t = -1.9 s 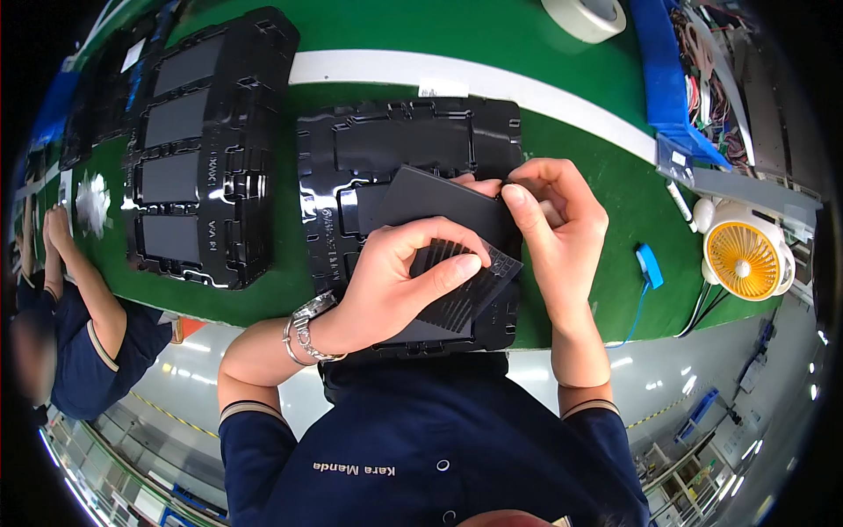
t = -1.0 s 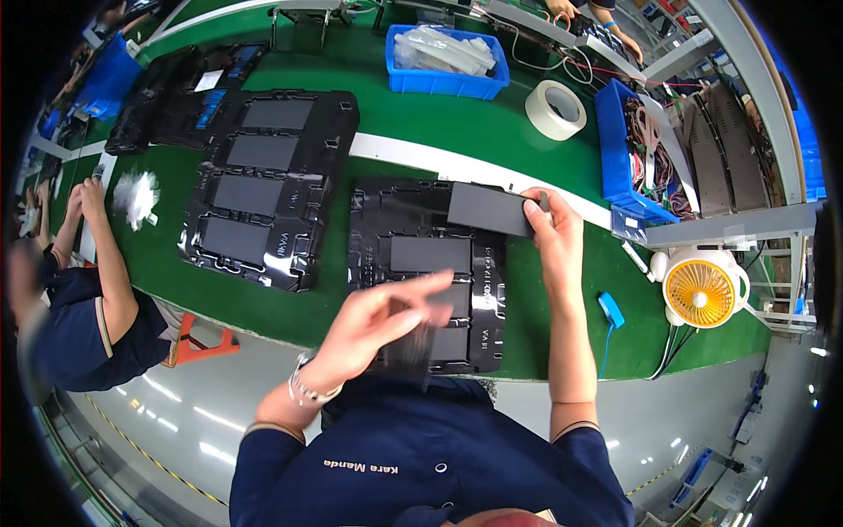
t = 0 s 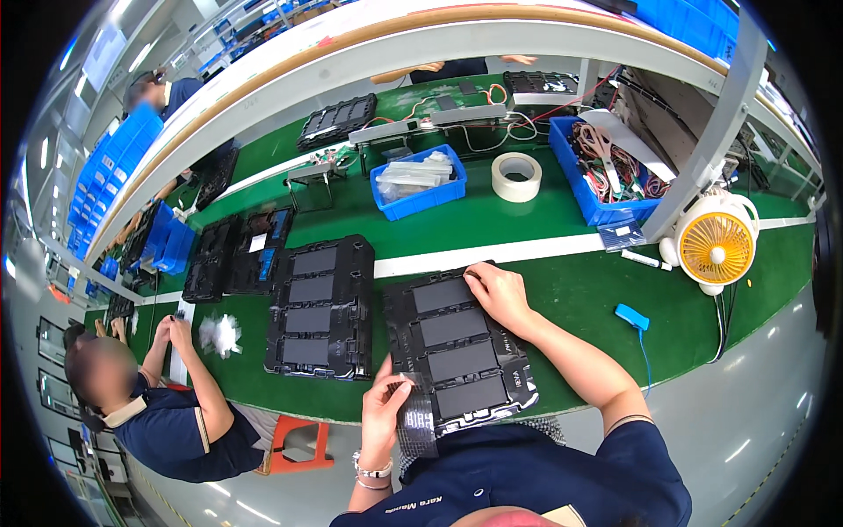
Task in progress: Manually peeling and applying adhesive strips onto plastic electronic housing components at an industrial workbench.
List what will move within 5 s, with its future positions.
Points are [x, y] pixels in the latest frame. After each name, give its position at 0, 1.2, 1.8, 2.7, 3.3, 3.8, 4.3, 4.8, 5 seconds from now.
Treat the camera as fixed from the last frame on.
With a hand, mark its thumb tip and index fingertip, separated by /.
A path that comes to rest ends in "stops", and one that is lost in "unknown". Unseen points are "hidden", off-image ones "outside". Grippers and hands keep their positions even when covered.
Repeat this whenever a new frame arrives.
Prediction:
clear sheet of black adhesive strips: [416, 416] [286, 343] [315, 361] [447, 387] [454, 389] [449, 390] [444, 392] [439, 394] [447, 400]
black molded plastic tray: [458, 347] [319, 305] [318, 314] stops
dark gray rectangular plastic housing: [441, 295] [312, 255] [316, 262] [316, 262] hidden hidden hidden hidden hidden
dark gray rectangular plastic housing: hidden [465, 394] [465, 394] [465, 394] [465, 394] [469, 397] [473, 406] [448, 372] [450, 353]
left hand: [410, 386]/[413, 382] [281, 320]/[281, 319] [299, 344]/[300, 343] [452, 363]/[455, 358] [455, 366]/[457, 362] [449, 414]/[446, 409] [461, 421]/[458, 415] [438, 380]/[438, 372] [438, 388]/[441, 381]
right hand: [470, 279]/[473, 275] [501, 248]/[496, 254] [502, 266]/[498, 272] [465, 360]/[470, 358] [464, 361]/[475, 363] [477, 343]/[487, 348] [482, 357]/[491, 357] [476, 369]/[484, 366] [481, 354]/[487, 353]

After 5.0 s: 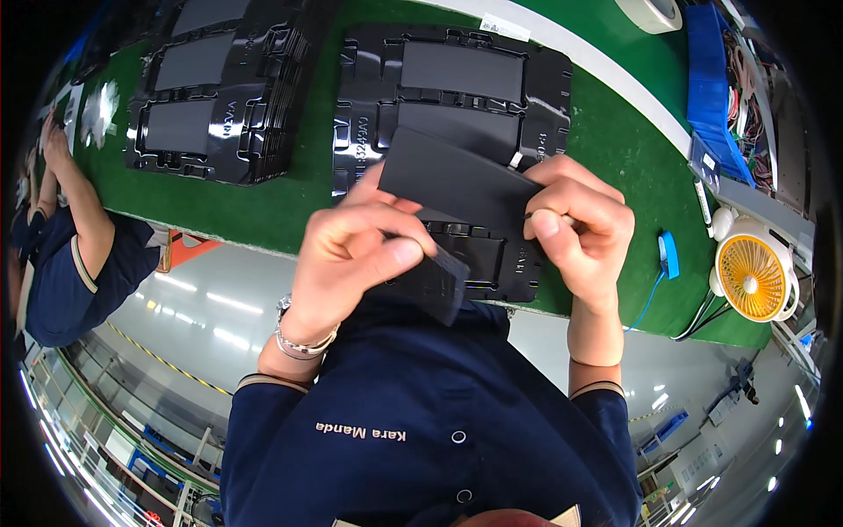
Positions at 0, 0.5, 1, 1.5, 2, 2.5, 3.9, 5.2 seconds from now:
clear sheet of black adhesive strips: [429, 283] [461, 286] [473, 282] [475, 282] [475, 282] [476, 283] [369, 264] [425, 262]
dark gray rectangular plastic housing: [458, 182] [433, 205] [443, 212] [443, 216] [443, 217] [442, 218] [439, 274] [451, 262]
left hand: [418, 250]/[427, 238] [448, 258]/[462, 253] [467, 261]/[476, 255] [465, 260]/[468, 255] [466, 263]/[466, 256] [464, 265]/[467, 260] [343, 236]/[356, 225] [416, 239]/[425, 228]
right hand: [524, 220]/[532, 221] [497, 233]/[506, 234] [509, 194]/[502, 192] [502, 192]/[496, 197] [500, 193]/[495, 199] [497, 194]/[495, 199] [478, 256]/[493, 241] [465, 279]/[483, 277]

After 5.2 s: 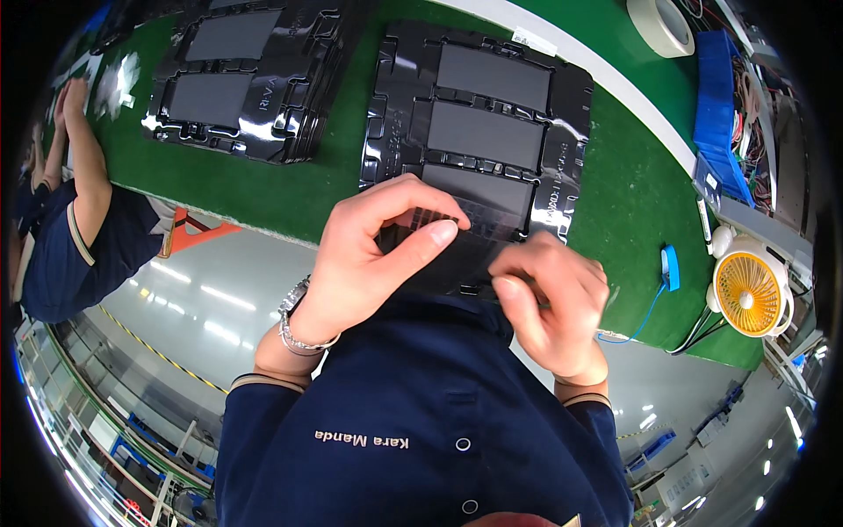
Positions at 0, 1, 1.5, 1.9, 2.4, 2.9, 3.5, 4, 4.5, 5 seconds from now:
clear sheet of black adhesive strips: [454, 253] [446, 281] [456, 281] [465, 280] [475, 279] [508, 297] [508, 294] [509, 293] [506, 289] [406, 237]
dark gray rectangular plastic housing: [477, 194] [477, 194] [481, 199] [483, 199] [489, 182] [463, 220] [455, 225] [453, 225] [450, 225] [511, 175]
left hand: [447, 230]/[456, 220] [473, 244]/[474, 232] [454, 218]/[453, 212] [462, 216]/[462, 208] [459, 257]/[469, 246] [489, 285]/[501, 275] [490, 285]/[495, 279] [491, 285]/[495, 278] [492, 281]/[497, 270] [366, 210]/[376, 196]
right hand: [491, 272]/[509, 271] [485, 241]/[503, 247] [548, 209]/[551, 218] [522, 210]/[533, 215] [538, 231]/[539, 230] [537, 199]/[531, 194] [521, 205]/[515, 207] [520, 206]/[515, 206] [514, 199]/[523, 191] [561, 190]/[562, 180]

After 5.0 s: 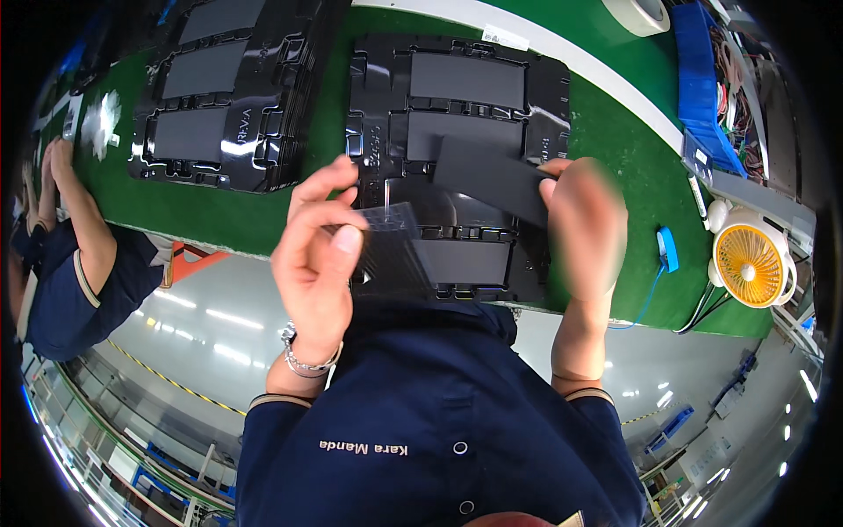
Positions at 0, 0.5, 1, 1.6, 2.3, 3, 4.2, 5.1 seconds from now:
clear sheet of black adhesive strips: [393, 253] [427, 247] [443, 251] [437, 277] [457, 243] [467, 197] [500, 298] [499, 301]
dark gray rectangular plastic housing: [493, 177] [460, 200] [468, 203] stops
dark gray rectangular plastic housing: [461, 133] [461, 133] [461, 133] [461, 133] [461, 133] [469, 154] [444, 227] [442, 227]
left hand: [350, 232]/[359, 216] [406, 217]/[414, 211] [433, 224]/[434, 212] [457, 244]/[457, 233] [445, 209]/[447, 205] [451, 188]/[454, 181] [480, 285]/[482, 282] [478, 287]/[479, 282]
right hand: [544, 186]/[545, 175] [511, 199]/[531, 178] [510, 250]/[518, 247] [472, 241]/[484, 238] [499, 234]/[514, 243] [514, 164]/[519, 164] [508, 213]/[506, 210] unknown

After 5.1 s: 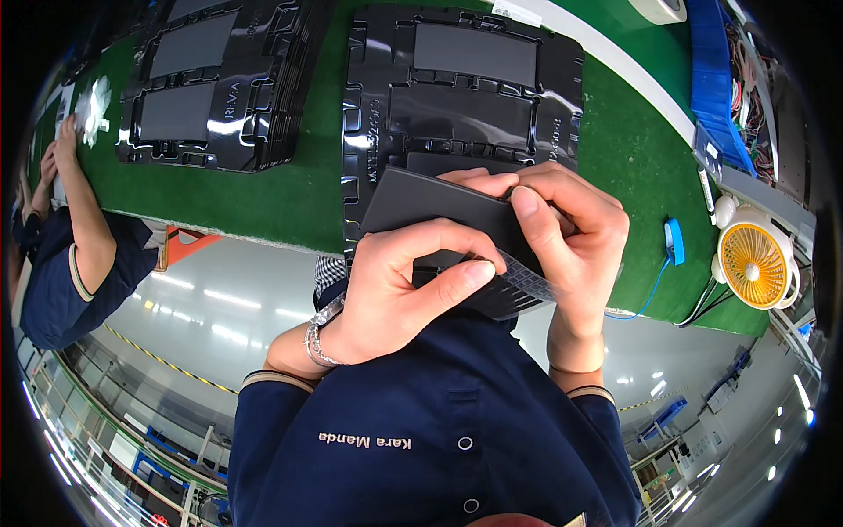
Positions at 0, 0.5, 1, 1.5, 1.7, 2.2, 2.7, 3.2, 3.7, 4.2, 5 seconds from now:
clear sheet of black adhesive strips: [507, 290] [507, 290] [507, 290] [462, 263] [400, 206] [452, 231] [457, 245] [453, 164] [464, 128] [501, 215] [516, 274]
dark gray rectangular plastic housing: [448, 208] [448, 207] [446, 209] [464, 176] [482, 111] [466, 116] stops
dark gray rectangular plastic housing: [474, 54] [474, 54] [474, 54] [474, 54] [474, 54] [474, 54] [474, 54] [474, 54] [481, 52] [505, 155] [454, 200]
small gray stick tool: hidden hidden hidden [568, 174] [568, 100] hidden hidden hidden hidden hidden hidden
left hand: [485, 274]/[486, 268] [487, 270]/[493, 264] [483, 275]/[486, 268] [437, 224]/[446, 219] [357, 184]/[372, 177] [440, 193]/[444, 183] [466, 205]/[464, 196] [457, 103]/[451, 95] [475, 78]/[471, 69] [471, 189]/[463, 167] [474, 262]/[480, 248]

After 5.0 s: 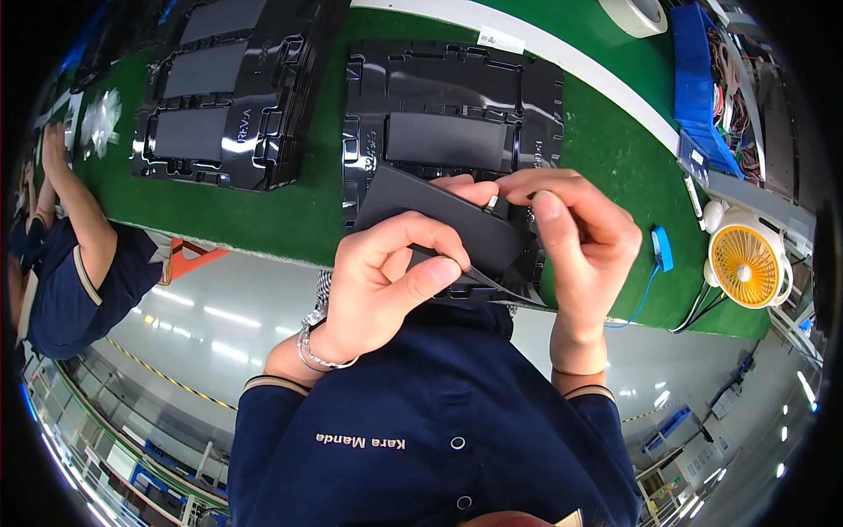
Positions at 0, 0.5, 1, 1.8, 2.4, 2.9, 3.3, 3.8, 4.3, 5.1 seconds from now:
clear sheet of black adhesive strips: [498, 282] [497, 297] [499, 298] [489, 293] [482, 289] [426, 240] [437, 262] [374, 279] [379, 327] [175, 130]
black molded plastic tray: [453, 170] [453, 170] [453, 170] [453, 170] [453, 170] [453, 170] [453, 170] [451, 171] [474, 155] [235, 45]
dark gray rectangular plastic housing: [452, 262] [452, 262] [452, 262] [452, 262] [452, 262] [452, 262] [452, 262] [451, 262] [460, 298] [197, 131]
dark gray rectangular plastic housing: [458, 204] [458, 204] [458, 204] [458, 204] [458, 204] [458, 204] [458, 204] [455, 203] [473, 203] [212, 66]
dark gray rectangular plastic housing: [445, 141] [445, 141] [445, 141] [445, 141] [445, 141] [445, 141] [445, 141] [461, 144] [491, 119] [226, 13]
dark gray rectangular plastic housing: [441, 217] [439, 226] [437, 235] [439, 237] [433, 226] [462, 84] [459, 82] [464, 82] [501, 34] outside
small gray stick tool: hidden hidden hidden hidden [536, 230] [530, 79] [541, 101] [552, 214] [485, 176] [325, 111]
left hand: [460, 272]/[465, 260] [470, 293]/[462, 282] [472, 297]/[461, 281] unknown
right hand: [532, 194]/[521, 192] [507, 214]/[497, 219] [506, 218]/[496, 222] [502, 220]/[494, 222] [493, 229]/[508, 202] [505, 79]/[511, 73] [515, 97]/[524, 78] [541, 203]/[561, 195] [594, 236]/[620, 197] [317, 122]/[328, 64]

